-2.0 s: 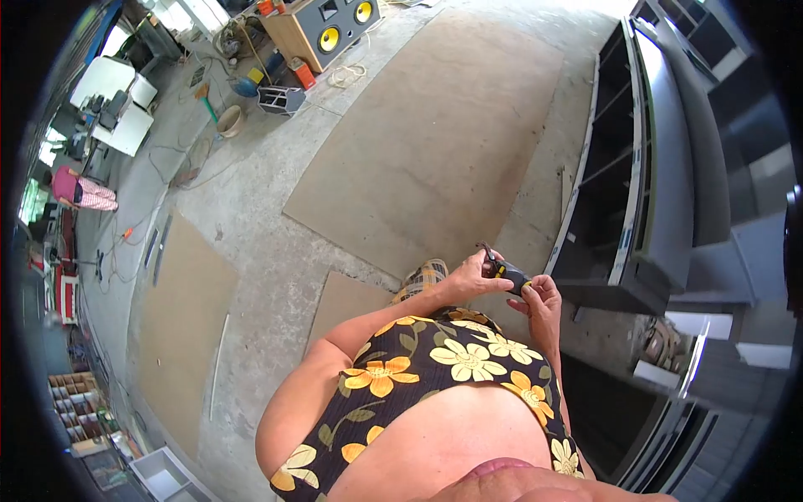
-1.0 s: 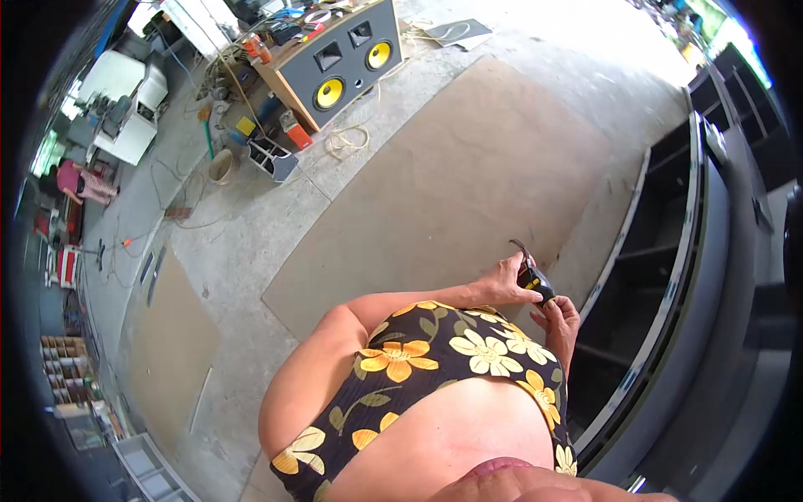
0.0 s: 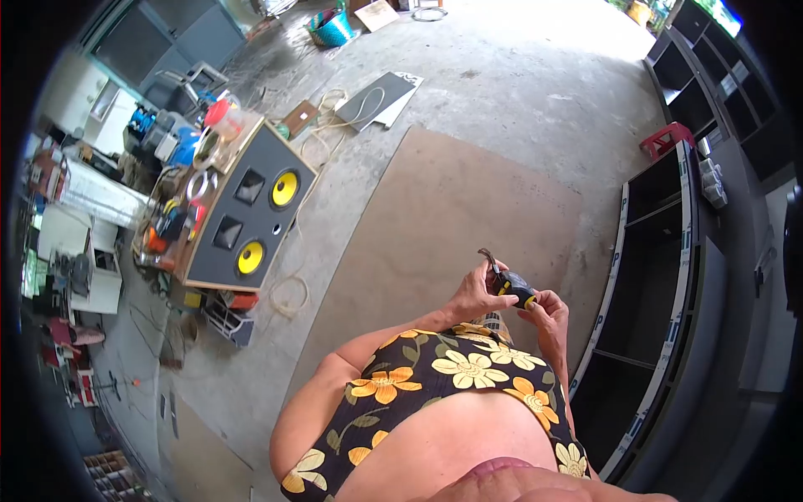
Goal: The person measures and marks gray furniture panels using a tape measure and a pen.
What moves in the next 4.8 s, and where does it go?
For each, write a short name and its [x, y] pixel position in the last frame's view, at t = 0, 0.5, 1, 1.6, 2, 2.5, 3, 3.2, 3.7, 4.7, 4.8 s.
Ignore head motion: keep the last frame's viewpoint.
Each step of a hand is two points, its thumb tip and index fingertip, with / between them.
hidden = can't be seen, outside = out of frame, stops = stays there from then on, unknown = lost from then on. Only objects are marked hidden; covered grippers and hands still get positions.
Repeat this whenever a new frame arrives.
black and yellow tape measure: [513, 287] [552, 112] [535, 40] [542, 9] outside outside outside outside outside outside outside
left hand: [513, 300]/[505, 271] [557, 117]/[542, 108] [537, 41]/[529, 38] [547, 8]/[541, 10] outside outside outside outside outside outside outside
right hand: [530, 301]/[532, 302] [568, 118]/[568, 120] [546, 44]/[546, 45] [550, 11]/[551, 12] outside outside outside outside outside outside outside

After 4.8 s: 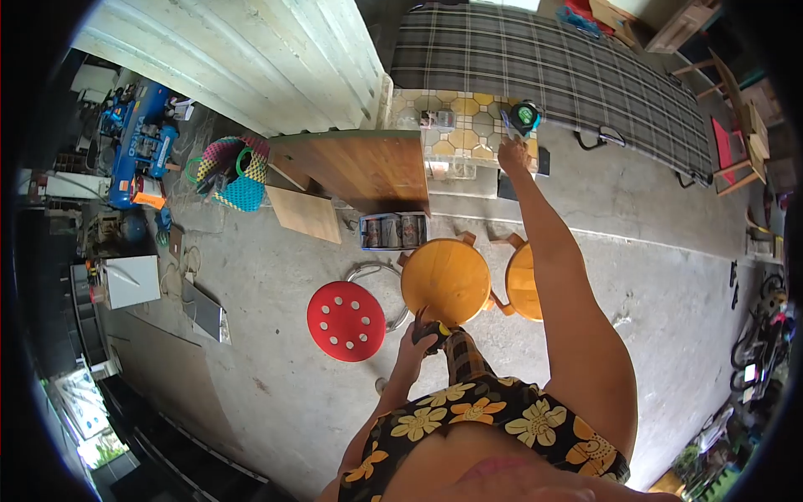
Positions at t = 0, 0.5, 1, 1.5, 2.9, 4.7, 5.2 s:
black and yellow tape measure: [433, 335] [419, 347] [361, 437] [327, 500] [235, 493] hidden hidden
blue and white pen: [508, 127] [489, 136] [335, 338] [250, 479] [149, 470] hidden hidden
left hand: [435, 335]/[432, 321] [419, 351]/[414, 337] [359, 443]/[355, 424] outside/[323, 492] [233, 497]/[234, 490] unknown
right hand: [502, 146]/[503, 141] [484, 150]/[482, 149] [325, 350]/[341, 288] [251, 479]/[226, 461] [143, 475]/[138, 467] unknown

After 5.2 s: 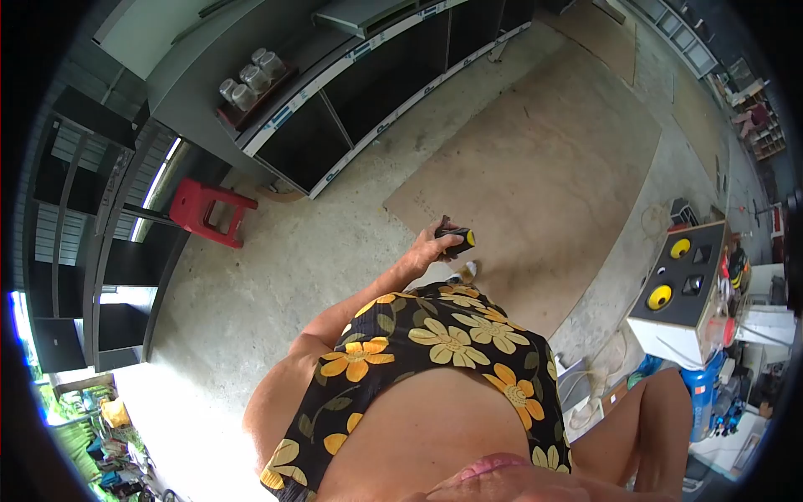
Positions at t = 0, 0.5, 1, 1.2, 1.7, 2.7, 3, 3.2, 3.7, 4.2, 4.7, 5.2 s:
black and yellow tape measure: hidden [510, 133] [488, 35] [493, 22] outside outside outside outside outside outside outside outside

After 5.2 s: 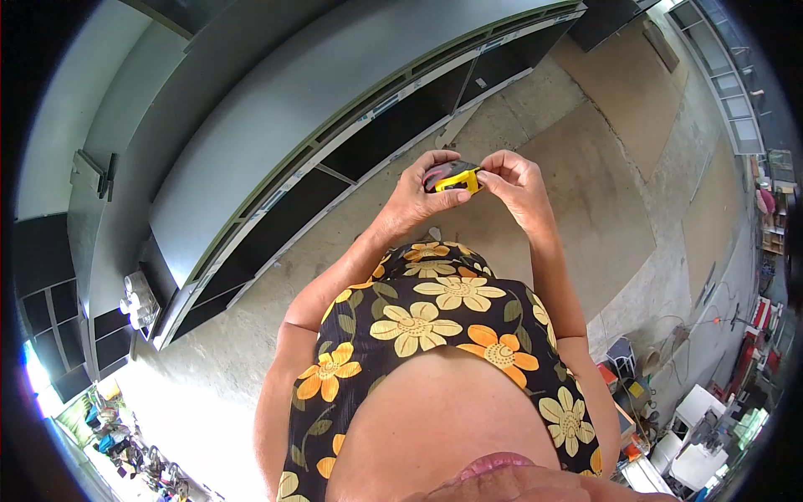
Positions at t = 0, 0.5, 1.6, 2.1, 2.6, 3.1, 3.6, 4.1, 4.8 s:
black and yellow tape measure: [453, 179] [444, 203] [215, 264] [177, 311] [164, 220] [262, 110] [312, 69] [422, 33] [444, 26]
left hand: [471, 200]/[456, 161] [447, 230]/[451, 184] [214, 261]/[219, 259] [189, 310]/[185, 309] [161, 246]/[169, 243] [221, 159]/[227, 164] [252, 135]/[253, 142] [345, 86]/[346, 97] [361, 79]/[356, 97]
right hand: [481, 175]/[482, 170] [477, 193]/[476, 185] [510, 85]/[505, 81] [403, 80]/[404, 79] [492, 50]/[491, 51] [581, 39]/[578, 39] [594, 29]/[591, 29] [600, 19]/[597, 18] [589, 19]/[587, 20]

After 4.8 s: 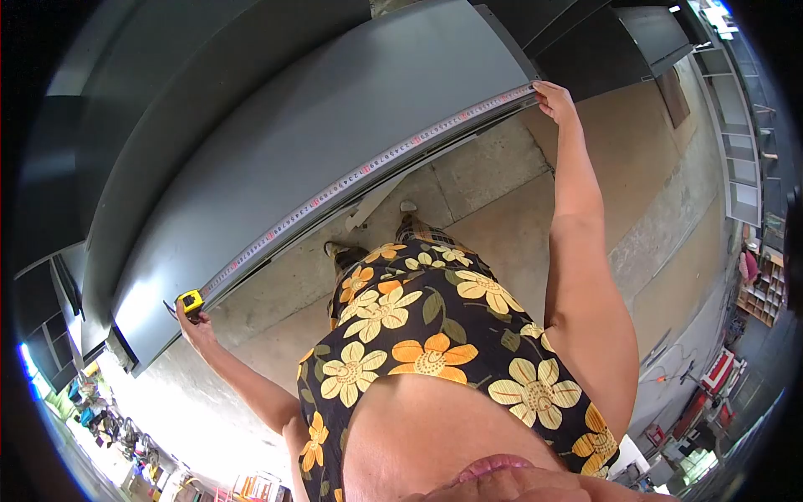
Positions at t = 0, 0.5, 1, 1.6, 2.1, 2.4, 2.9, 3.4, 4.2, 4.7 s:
black and yellow tape measure: [189, 301] [193, 309] [203, 306] [202, 305] [207, 299] [207, 298] [222, 283] [217, 287] [209, 293] [210, 292]
blue and white pen: hidden hidden hidden hidden hidden hidden hidden hidden [210, 259] [194, 266]
left hand: [177, 301]/[183, 301] [181, 304]/[188, 305] [193, 301]/[199, 302] [194, 298]/[200, 298] [195, 298]/[199, 299] [195, 297]/[199, 300] [205, 286]/[210, 290] unknown
right hand: [534, 81]/[532, 80] [541, 86]/[539, 84] [544, 86]/[543, 84] [562, 82]/[565, 80] unknown

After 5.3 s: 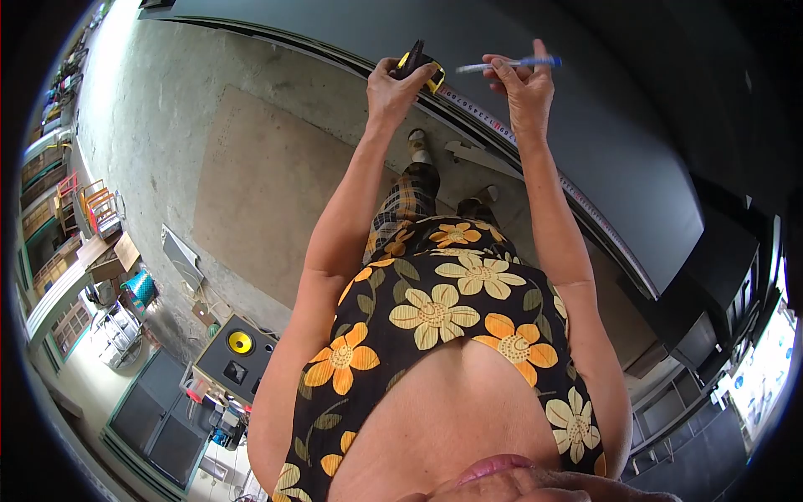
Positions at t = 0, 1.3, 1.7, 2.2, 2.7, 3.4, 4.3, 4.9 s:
black and yellow tape measure: [427, 74] [428, 73] [429, 71] [425, 72] [497, 102] [492, 107] [422, 63] [426, 64]
blue and white pen: [508, 64] [492, 66] [493, 63] [533, 60] [675, 316] [659, 309] [646, 302] [644, 303]
left hand: [430, 67]/[412, 69] [432, 65]/[411, 67] [431, 64]/[411, 65] [424, 59]/[410, 60] [422, 53]/[408, 57] [416, 50]/[404, 53] [428, 55]/[408, 60] [428, 51]/[412, 56]
right hand: [500, 58]/[507, 46] [483, 61]/[479, 63] [487, 57]/[482, 59] [534, 55]/[525, 57] [683, 318]/[679, 304] [659, 305]/[656, 303] [652, 289]/[651, 289] [651, 292]/[651, 290]

